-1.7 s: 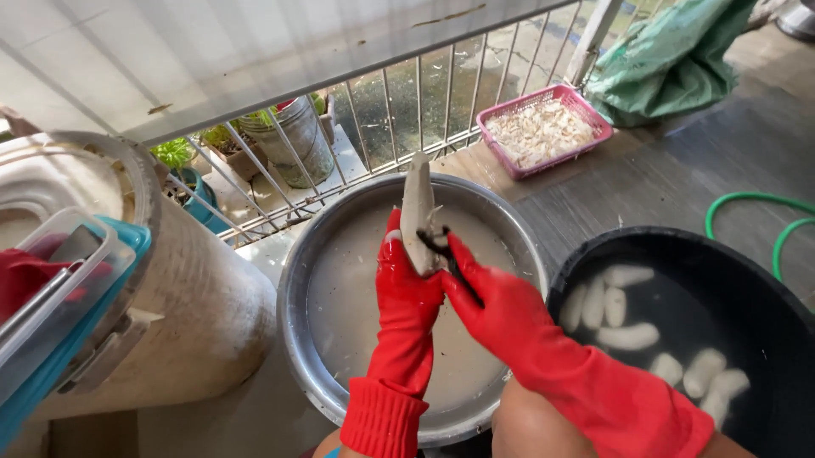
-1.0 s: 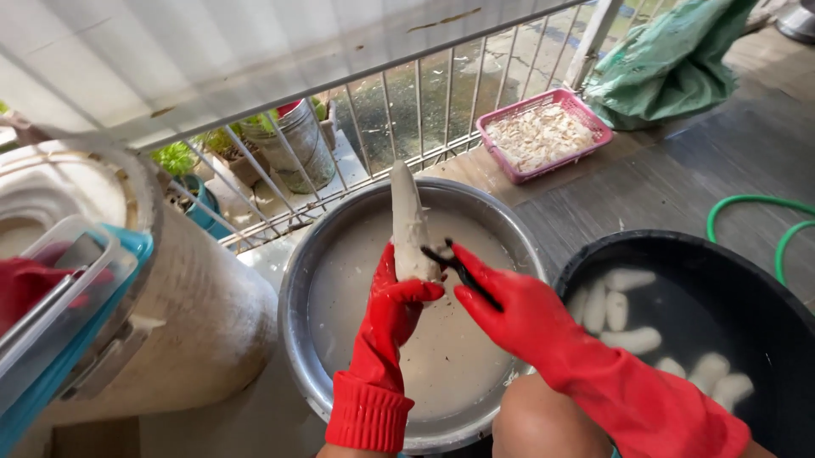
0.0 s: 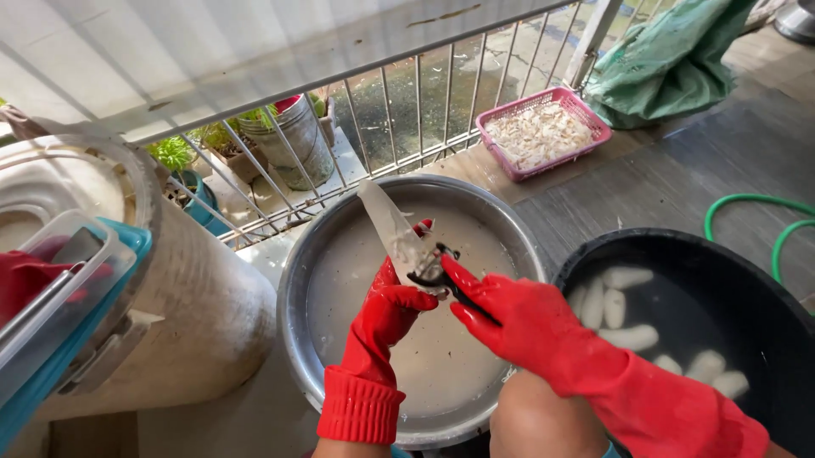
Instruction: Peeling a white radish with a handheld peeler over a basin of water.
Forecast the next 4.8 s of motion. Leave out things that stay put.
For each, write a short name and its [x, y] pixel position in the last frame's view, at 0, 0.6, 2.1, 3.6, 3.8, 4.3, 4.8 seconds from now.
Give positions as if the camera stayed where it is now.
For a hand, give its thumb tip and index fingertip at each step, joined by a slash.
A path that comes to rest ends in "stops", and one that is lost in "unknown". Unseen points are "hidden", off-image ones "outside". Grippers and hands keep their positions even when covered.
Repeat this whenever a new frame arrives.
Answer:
white radish: [397, 237] [395, 241] [399, 239] [387, 350] [396, 311] [441, 255] [445, 275]
black handheld peeler: [451, 285] [459, 293] [442, 295] [497, 345] [495, 342] [463, 237] [465, 236]
left hand: [436, 273]/[437, 236] [435, 305]/[425, 231] [414, 306]/[417, 231] [397, 376]/[389, 373] [410, 327]/[406, 319] [429, 251]/[428, 260] [465, 301]/[458, 273]
right hand: [452, 305]/[462, 303] [459, 307]/[461, 291] [458, 316]/[444, 267] [496, 361]/[495, 337] [494, 352]/[493, 335] [462, 253]/[459, 238] [466, 255]/[465, 221]

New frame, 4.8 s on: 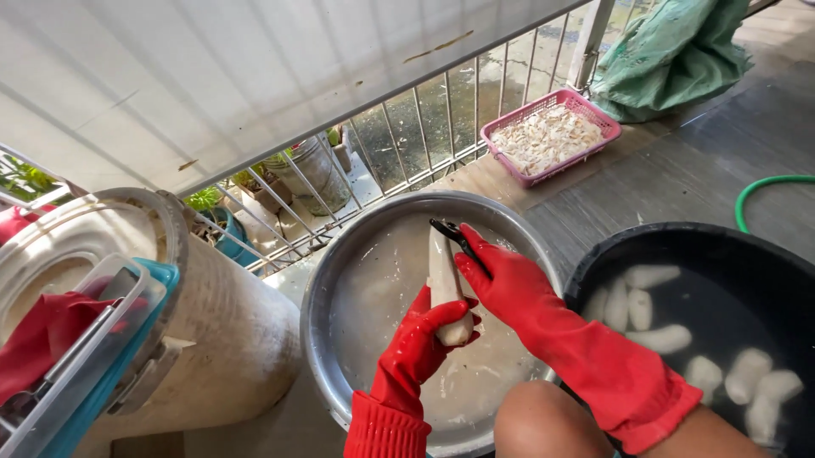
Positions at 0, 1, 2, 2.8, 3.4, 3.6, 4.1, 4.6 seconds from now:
white radish: [444, 282] [419, 255] [417, 251] [425, 237] [433, 241] [437, 240] [424, 239] [435, 244]
black handheld peeler: [462, 244] [451, 295] [466, 293] [456, 297] [482, 233] [472, 221] [450, 301] [460, 264]
left hand: [463, 306]/[459, 280] [452, 305]/[436, 258] [450, 293]/[417, 237] [451, 289]/[404, 244] [442, 289]/[410, 246] [438, 290]/[418, 252] [436, 282]/[408, 251] [441, 284]/[415, 256]
right hand: [464, 262]/[463, 230] [457, 306]/[454, 260] [468, 311]/[468, 267] [459, 316]/[464, 282] [481, 254]/[489, 222] [468, 248]/[481, 218] [454, 317]/[458, 279] [460, 285]/[469, 257]

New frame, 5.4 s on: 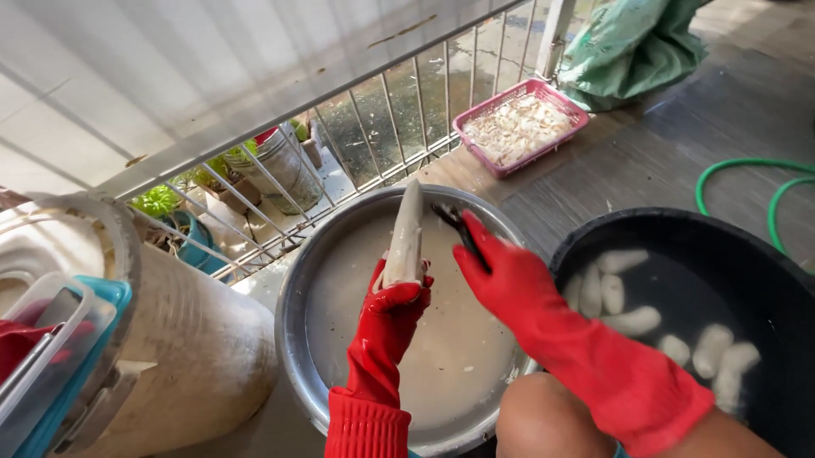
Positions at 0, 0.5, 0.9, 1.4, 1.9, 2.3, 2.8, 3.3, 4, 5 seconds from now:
white radish: [405, 238] [402, 242] [390, 238] [398, 239] [399, 244] [382, 248] [387, 363] [407, 394] [459, 371] [399, 280]
black handheld peeler: [462, 232] [433, 251] [423, 263] [423, 299] [430, 274] [475, 303] [486, 355] [488, 358] [485, 355] [435, 270]
left hand: [413, 291]/[397, 251] [417, 301]/[413, 254] [420, 303]/[413, 259] [414, 308]/[391, 252] [415, 307]/[397, 252] [382, 283]/[374, 265] [395, 374]/[382, 361] [415, 389]/[410, 385] [461, 387]/[456, 358] [424, 289]/[415, 268]
right hand: [460, 258]/[463, 219] [438, 284]/[436, 236] [429, 295]/[424, 255] [433, 315]/[427, 267] [436, 302]/[430, 258] [476, 322]/[473, 297] [490, 369]/[483, 343] [493, 373]/[485, 343] [490, 370]/[483, 341] [440, 291]/[435, 259]

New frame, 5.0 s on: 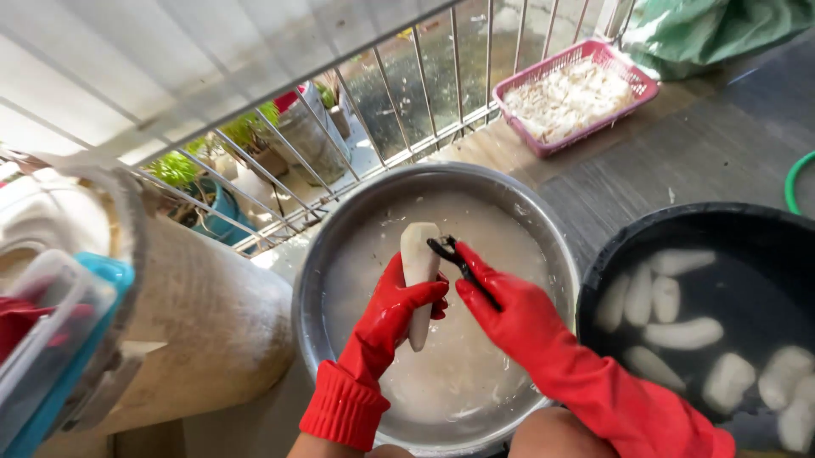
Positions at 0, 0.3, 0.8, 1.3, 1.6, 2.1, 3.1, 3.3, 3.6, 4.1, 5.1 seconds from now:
white radish: [419, 275] [427, 285] [405, 250] [403, 246] [420, 243] [405, 239] [400, 236] [406, 239] [413, 244] [399, 232] [397, 225]
black handheld peeler: [460, 265] [465, 257] [440, 296] [443, 281] [449, 285] [445, 289] [437, 276] [458, 228] [462, 246] [447, 287] [429, 294]
left hand: [446, 288]/[438, 260] [454, 305]/[448, 268] [425, 270]/[421, 232] [434, 269]/[379, 221] [434, 278]/[384, 220] [438, 287]/[378, 225] [440, 273]/[384, 221] [438, 277]/[385, 218] [440, 282]/[390, 220] [435, 269]/[384, 220] [429, 258]/[383, 221]
right hand: [464, 289]/[461, 252] [470, 285]/[468, 236] [448, 314]/[445, 257] [449, 308]/[444, 253] [450, 310]/[452, 251] [448, 318]/[448, 273] [441, 296]/[442, 246] [458, 266]/[460, 207] [464, 290]/[465, 229] [457, 315]/[453, 257] [430, 311]/[432, 267]

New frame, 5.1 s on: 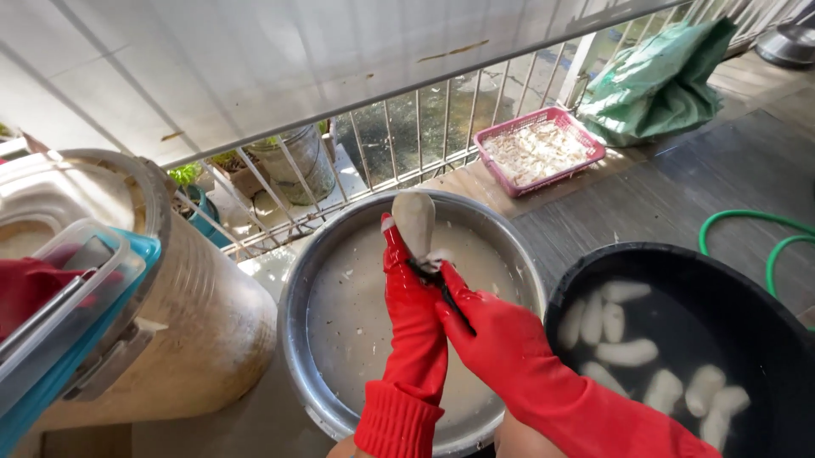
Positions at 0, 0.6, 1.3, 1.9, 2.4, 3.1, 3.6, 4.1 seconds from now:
white radish: [414, 228] [422, 229] [428, 244] [458, 273] [445, 252] [452, 257] [439, 248] [428, 238]
black handheld peeler: [441, 285] [455, 220] [456, 247] [482, 217] [479, 224] [491, 246] [467, 260] [454, 287]
left hand: [440, 256]/[401, 224] [442, 254]/[424, 241] [442, 272]/[413, 232] [484, 287]/[439, 243] [475, 281]/[457, 257] [483, 286]/[446, 246] [468, 283]/[460, 249] [454, 262]/[426, 229]
right hand: [443, 298]/[443, 264] [451, 255]/[461, 213] [456, 279]/[460, 244] [469, 242]/[484, 223] [479, 246]/[481, 215] [492, 275]/[492, 243] [469, 289]/[470, 235] [462, 307]/[463, 255]

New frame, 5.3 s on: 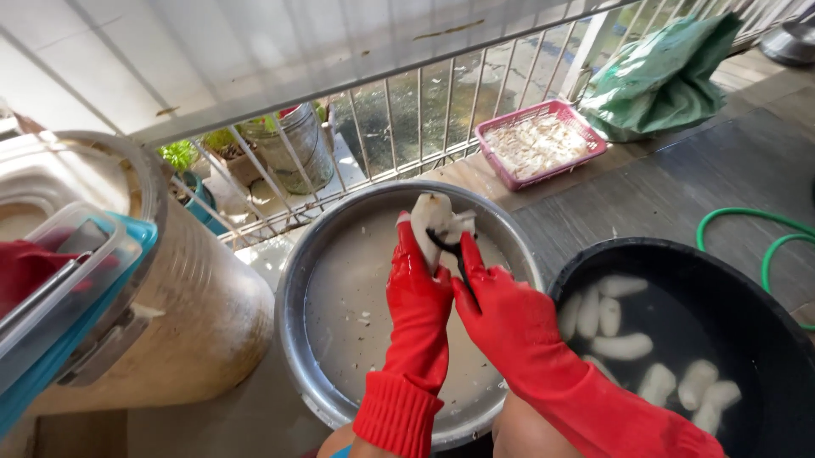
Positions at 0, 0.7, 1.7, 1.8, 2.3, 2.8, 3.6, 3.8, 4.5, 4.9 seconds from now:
white radish: [429, 232] [424, 229] [462, 258] [465, 268] [448, 256] [449, 246] [431, 239] [433, 238] [420, 233] [422, 224]
black handheld peeler: [456, 256] [454, 226] [485, 205] [486, 209] [483, 216] [506, 221] [462, 252] [467, 244] [455, 273] [455, 276]
left hand: [442, 259]/[402, 220] [442, 258]/[401, 222] [482, 276]/[451, 240] [471, 282]/[461, 251] [483, 278]/[465, 263] [470, 275]/[433, 248] [447, 267]/[413, 234] [449, 268]/[411, 235] [449, 258]/[412, 234] [443, 262]/[402, 238]
right hand: [452, 287]/[458, 245] [453, 261]/[462, 220] [476, 216]/[481, 209] [482, 222]/[479, 215] [480, 236]/[481, 211] [506, 251]/[509, 214] [466, 285]/[470, 241] [468, 274]/[471, 229] [460, 302]/[460, 266] [459, 300]/[458, 262]

